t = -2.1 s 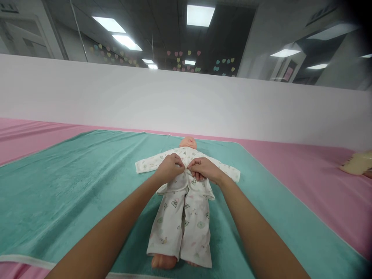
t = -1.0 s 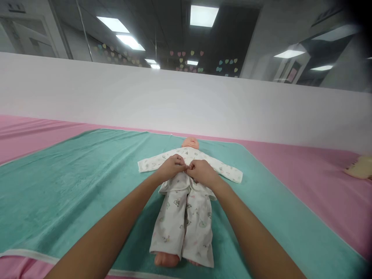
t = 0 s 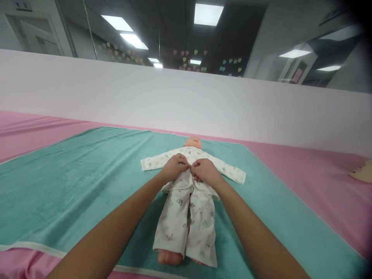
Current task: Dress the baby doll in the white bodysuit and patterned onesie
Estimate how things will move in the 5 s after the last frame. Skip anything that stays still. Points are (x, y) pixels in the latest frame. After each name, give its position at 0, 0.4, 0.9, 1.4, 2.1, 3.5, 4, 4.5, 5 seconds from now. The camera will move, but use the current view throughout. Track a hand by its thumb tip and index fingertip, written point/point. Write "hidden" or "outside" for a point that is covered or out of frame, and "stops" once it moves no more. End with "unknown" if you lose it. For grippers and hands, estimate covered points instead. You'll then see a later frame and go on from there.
right hand: (193, 170)/(193, 172) (195, 171)/(194, 172) (195, 169)/(195, 171) (194, 169)/(195, 170) (197, 164)/(199, 169) (208, 153)/(212, 165) (214, 151)/(217, 164) (218, 154)/(215, 162) (220, 151)/(219, 164)

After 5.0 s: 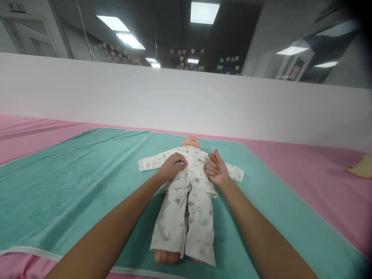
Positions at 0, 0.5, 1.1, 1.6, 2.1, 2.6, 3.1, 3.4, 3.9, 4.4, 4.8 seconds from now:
left hand: (185, 164)/(187, 166) (184, 165)/(187, 166) (194, 167)/(195, 153) (195, 174)/(208, 166) (190, 168)/(196, 163) (192, 166)/(191, 151) (192, 167)/(196, 155) (191, 168)/(197, 162) (191, 169)/(195, 168) (191, 168)/(198, 163) (191, 168)/(198, 161)
right hand: (217, 150)/(216, 163) (214, 151)/(215, 162) (205, 147)/(202, 157) (186, 158)/(185, 158) (186, 163)/(185, 165) (188, 157)/(181, 151) (186, 159)/(181, 156) (187, 159)/(184, 158) (186, 160)/(184, 160) (187, 159)/(184, 160) (188, 158)/(181, 160)

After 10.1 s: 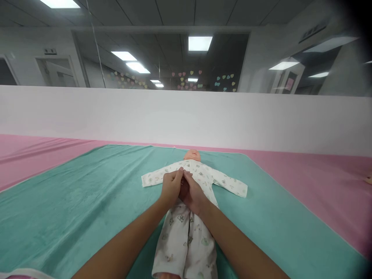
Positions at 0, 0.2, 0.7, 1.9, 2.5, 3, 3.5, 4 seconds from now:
left hand: (183, 169)/(191, 174) (182, 167)/(190, 171) (180, 166)/(188, 173) (168, 168)/(169, 172) (168, 169)/(169, 172) (164, 170)/(165, 171) stops
right hand: (185, 171)/(178, 174) (183, 173)/(176, 173) (179, 176)/(174, 177) (167, 192)/(162, 187) (161, 215)/(150, 198) (160, 214)/(151, 197) (161, 214)/(152, 198) (161, 213)/(151, 201)

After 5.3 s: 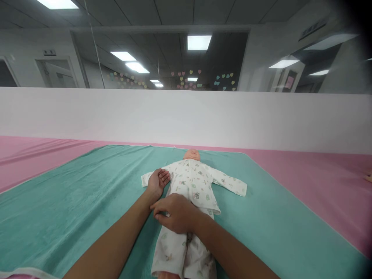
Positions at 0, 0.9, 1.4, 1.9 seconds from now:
left hand: (163, 170)/(164, 171) (172, 171)/(175, 159) (171, 173)/(175, 159) (171, 175)/(170, 163)
right hand: (160, 216)/(154, 219) (162, 205)/(159, 204) (169, 193)/(163, 195) (215, 173)/(213, 178)

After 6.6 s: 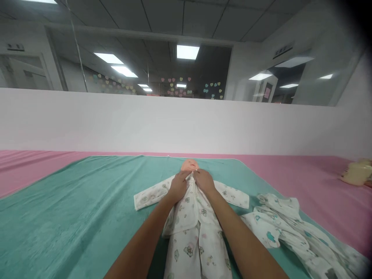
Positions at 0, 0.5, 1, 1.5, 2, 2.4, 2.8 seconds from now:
right hand: (195, 174)/(195, 178) (195, 184)/(197, 189) (201, 184)/(201, 192) (200, 184)/(202, 192) (193, 197)/(199, 201) (195, 201)/(198, 207) (195, 204)/(199, 210)

